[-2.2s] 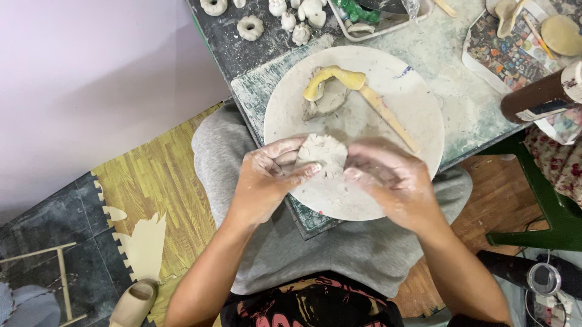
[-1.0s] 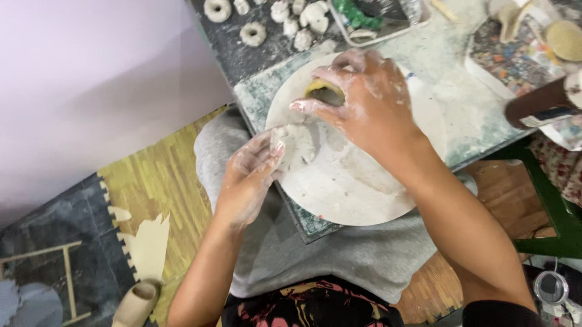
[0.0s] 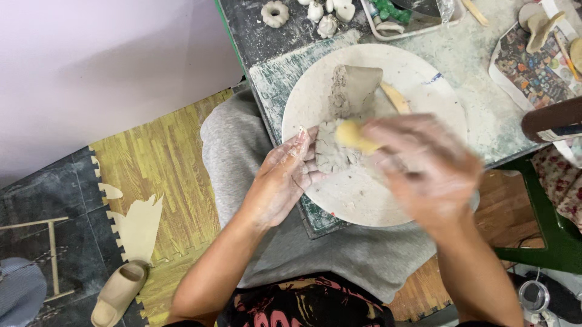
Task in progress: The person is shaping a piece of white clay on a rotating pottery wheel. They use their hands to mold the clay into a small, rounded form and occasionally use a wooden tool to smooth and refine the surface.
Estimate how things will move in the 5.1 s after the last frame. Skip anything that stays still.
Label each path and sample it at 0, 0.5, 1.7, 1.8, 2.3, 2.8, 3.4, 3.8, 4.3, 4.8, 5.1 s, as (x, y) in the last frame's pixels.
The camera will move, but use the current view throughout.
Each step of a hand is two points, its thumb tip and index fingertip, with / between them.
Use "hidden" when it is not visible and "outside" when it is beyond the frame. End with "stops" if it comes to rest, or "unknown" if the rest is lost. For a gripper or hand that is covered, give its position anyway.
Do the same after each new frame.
flat white clay piece: (335, 148) (335, 147) (338, 151) (341, 130) (342, 131) (340, 133) (341, 140) (347, 148) (348, 155) (353, 150) (355, 150)
yellow sponge: (356, 136) (338, 146) (352, 137) (333, 150) (344, 154) (336, 178) (388, 124) stops
left hand: (304, 138)/(328, 128) (302, 138)/(336, 131) (304, 128)/(338, 129) (304, 131)/(336, 126) (315, 137)/(332, 127) (309, 142)/(322, 137) (336, 162)/(333, 129) (347, 168)/(342, 129) (345, 168)/(353, 137) (332, 180)/(342, 155) (339, 183)/(342, 156)
right hand: (370, 137)/(374, 127) (346, 159)/(345, 147) (353, 153)/(357, 134) (348, 163)/(335, 153) (347, 173)/(347, 154) (335, 188)/(337, 168) (357, 169)/(375, 136) (367, 169)/(368, 156) (352, 183)/(352, 168) (373, 176)/(363, 162) (376, 182)/(377, 161)

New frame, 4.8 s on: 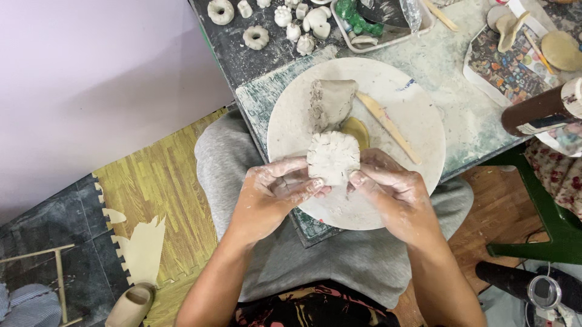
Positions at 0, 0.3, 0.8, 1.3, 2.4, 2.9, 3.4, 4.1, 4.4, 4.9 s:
flat white clay piece: (333, 158) (335, 158) (337, 161) (336, 170) (353, 161) (365, 167) (357, 171) (361, 174) (355, 175) (356, 184)
left hand: (316, 189)/(323, 164) (324, 191)/(324, 165) (327, 192)/(325, 169) (329, 191)/(326, 169) (337, 197)/(341, 175) (341, 197)/(334, 168) (335, 181)/(330, 160) (333, 184)/(332, 154) (343, 186)/(336, 172) (326, 193)/(332, 168)
right hand: (354, 181)/(344, 168) (358, 187)/(357, 167) (353, 194)/(352, 177) (350, 198)/(351, 176) (368, 179)/(371, 159) (359, 191)/(368, 159) (371, 176)/(366, 172) (379, 180)/(373, 167) (362, 189)/(358, 176) (366, 189)/(362, 170)

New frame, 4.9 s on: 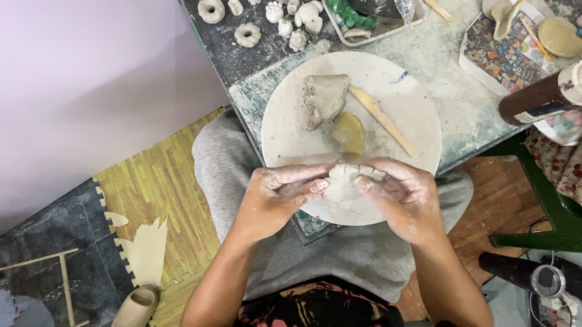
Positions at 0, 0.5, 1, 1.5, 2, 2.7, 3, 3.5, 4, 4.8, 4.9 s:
flat white clay piece: (351, 182) (353, 187) (352, 188) (340, 183) (353, 175) (347, 167) (349, 167) (348, 165) (330, 162) (328, 164) (327, 167)
left hand: (321, 192)/(327, 166) (325, 205)/(330, 188) (331, 201)/(331, 187) (327, 188)/(332, 170) (331, 191)/(330, 173) (335, 179)/(331, 152) (333, 172)/(332, 152) (330, 179)/(334, 152) (316, 168)/(319, 155) (322, 173)/(322, 161) (322, 165)/(325, 154)
right hand: (362, 187)/(357, 168) (350, 200)/(352, 179) (349, 199)/(347, 184) (348, 185)/(335, 149) (349, 184)/(358, 142) (354, 172)/(367, 151) (355, 171)/(367, 145) (354, 170)/(361, 146) (347, 171)/(348, 148) (342, 176)/(343, 164) (344, 173)/(343, 162)

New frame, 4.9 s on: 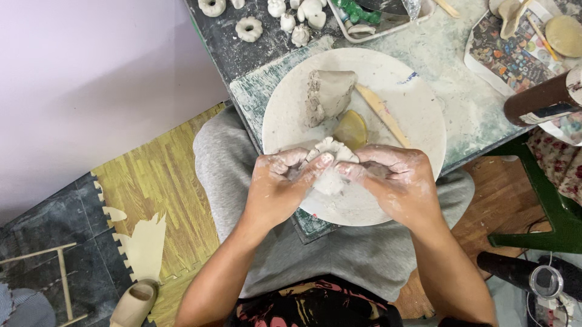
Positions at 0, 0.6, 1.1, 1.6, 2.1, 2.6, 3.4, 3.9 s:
flat white clay piece: (331, 165) (331, 153) (305, 172) (302, 172) (310, 170) (319, 195) (326, 178) (321, 181)
left hand: (325, 164)/(329, 153) (287, 151)/(316, 137) (269, 135)/(326, 133) (272, 136)/(324, 133) (268, 142)/(331, 145) (311, 168)/(343, 175) (332, 184)/(335, 169) (328, 192)/(334, 177)
right hand: (348, 172)/(347, 161) (344, 161)/(352, 143) (301, 239)/(312, 168) (301, 247)/(303, 173) (299, 260)/(316, 177) (337, 200)/(333, 177) (350, 184)/(354, 164) (342, 193)/(336, 166)

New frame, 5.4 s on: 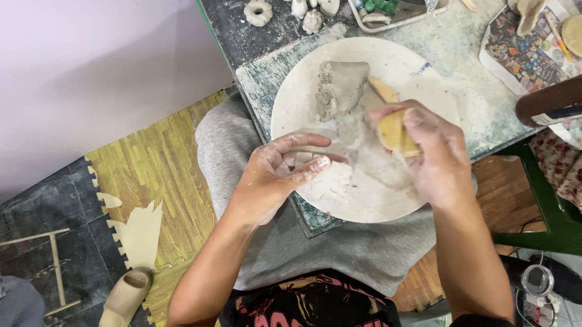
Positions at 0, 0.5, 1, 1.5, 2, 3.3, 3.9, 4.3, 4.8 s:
flat white clay piece: (327, 179) (335, 170) (331, 165) (308, 152) (293, 148) (299, 147) (308, 139) (316, 143) (320, 160)
yellow sponge: (397, 132) (364, 125) (366, 107) (402, 109) hidden (356, 140) (383, 115) stops
left hand: (320, 170)/(325, 150) (320, 143)/(344, 143) (332, 164)/(341, 143) (301, 153)/(313, 127) (279, 145)/(288, 120) (304, 155)/(306, 122) (314, 151)/(313, 118) (315, 152)/(315, 116) (318, 156)/(332, 135)
right hand: (412, 114)/(379, 115) (361, 117)/(344, 121) (390, 127)/(363, 82) (399, 119)/(399, 104) (393, 101)/(390, 145) (364, 135)/(345, 142) (351, 188)/(345, 151) (350, 200)/(353, 164) (336, 218)/(333, 173)

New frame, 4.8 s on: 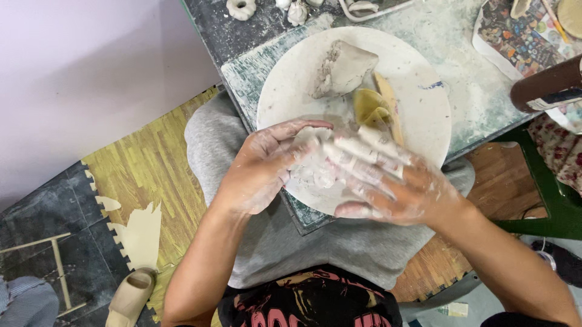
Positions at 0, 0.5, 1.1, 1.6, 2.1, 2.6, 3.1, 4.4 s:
flat white clay piece: (314, 156) (319, 161) (321, 150) (327, 155) (333, 150) (335, 150) (345, 163) (326, 163)
left hand: (311, 152)/(326, 129) (311, 145)/(329, 131) (300, 135)/(318, 124) (282, 115)/(343, 129) (258, 113)/(341, 128) (276, 112)/(347, 125) (292, 131)/(344, 135) (299, 122)/(349, 136)
right hand: (333, 214)/(327, 169) (335, 215)/(332, 191) (329, 219)/(322, 173) (318, 219)/(325, 156) (321, 238)/(311, 167) (335, 188)/(315, 183) (369, 162)/(377, 144) (390, 126)/(322, 155)

